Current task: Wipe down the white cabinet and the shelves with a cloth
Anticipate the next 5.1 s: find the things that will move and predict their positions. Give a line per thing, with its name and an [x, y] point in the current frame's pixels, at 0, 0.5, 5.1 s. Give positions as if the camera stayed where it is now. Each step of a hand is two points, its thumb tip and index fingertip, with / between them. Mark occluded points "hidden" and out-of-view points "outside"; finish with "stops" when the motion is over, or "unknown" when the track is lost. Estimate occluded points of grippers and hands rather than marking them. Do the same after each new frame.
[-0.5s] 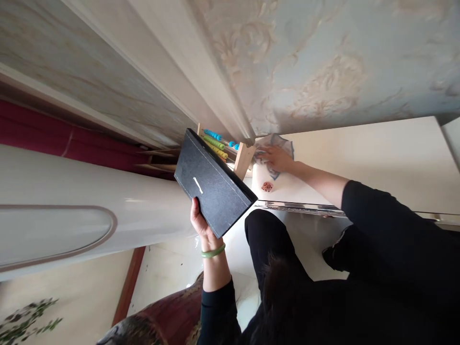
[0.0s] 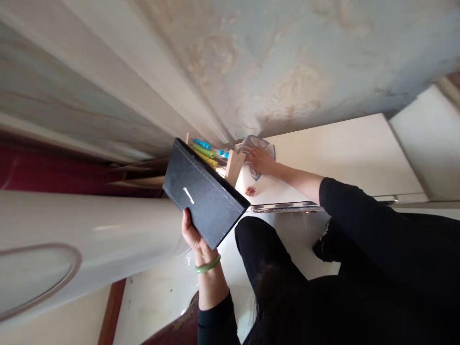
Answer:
black writing tablet: [203, 194] [232, 169] [365, 148]
wooden abacus with colorful beads: [213, 158] [252, 136] [441, 110]
gray cloth with blue trim: [258, 153] [399, 155] [297, 181]
left hand: [186, 207]/[192, 201] [212, 179]/[219, 173] [338, 149]/[337, 151]
right hand: [252, 160]/[245, 155] [381, 154]/[391, 142] [400, 154]/[409, 155]

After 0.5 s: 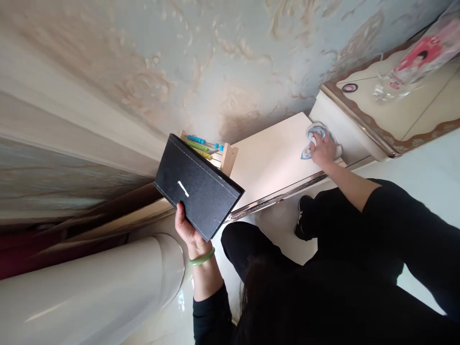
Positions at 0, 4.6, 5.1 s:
black writing tablet: [197, 187] [297, 141] [297, 141]
wooden abacus with colorful beads: [206, 152] [327, 107] [328, 108]
gray cloth with blue trim: [319, 141] [259, 180] [259, 180]
left hand: [177, 204]/[184, 195] [281, 146]/[281, 148] [285, 150]/[275, 144]
right hand: [309, 143]/[313, 133] [318, 140]/[322, 140] [319, 140]/[324, 139]

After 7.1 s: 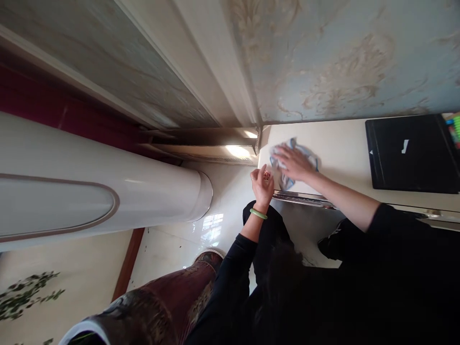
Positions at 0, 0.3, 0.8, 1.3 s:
gray cloth with blue trim: [293, 163] [301, 145] [286, 160] [276, 182]
small clear container of reddish bits: [267, 177] [261, 180] [260, 179] [238, 187]
left hand: [269, 176]/[265, 165] [263, 178]/[259, 169] [261, 178]/[256, 169] [242, 182]/[237, 179]
right hand: [282, 166]/[274, 154] [286, 150]/[278, 139] [274, 165]/[265, 159] [264, 185]/[256, 179]

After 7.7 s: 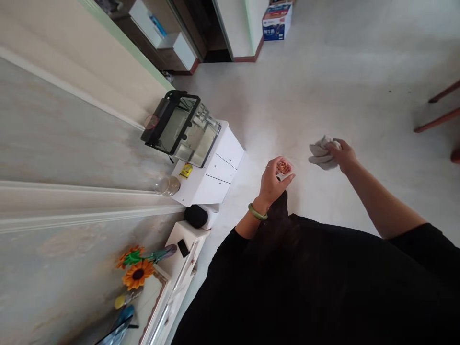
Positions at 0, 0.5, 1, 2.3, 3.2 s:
gray cloth with blue trim: [323, 153] [289, 72] [267, 18] outside outside
small clear container of reddish bits: [283, 169] [252, 66] [223, 15] outside outside
left hand: [294, 174]/[285, 158] [259, 69]/[252, 57] [228, 17]/[221, 11] outside outside

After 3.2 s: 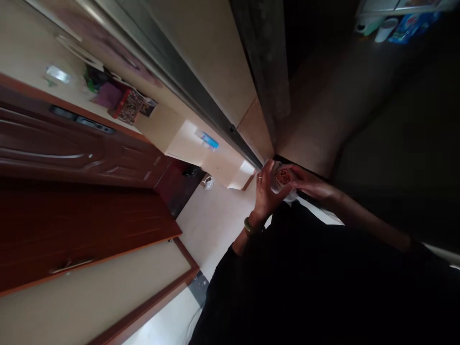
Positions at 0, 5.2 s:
gray cloth with blue trim: [290, 187] [182, 135]
left hand: [292, 186]/[274, 161] [186, 153]/[185, 151]
right hand: [287, 183]/[280, 171] [189, 128]/[191, 131]

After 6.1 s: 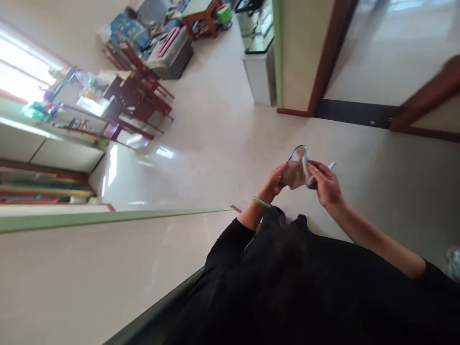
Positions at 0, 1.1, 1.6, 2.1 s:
gray cloth with blue trim: [299, 170] [69, 232] [44, 251] [17, 297]
right hand: [309, 167]/[306, 164] [41, 237]/[63, 227] [34, 256]/[56, 248] [56, 275]/[74, 265]

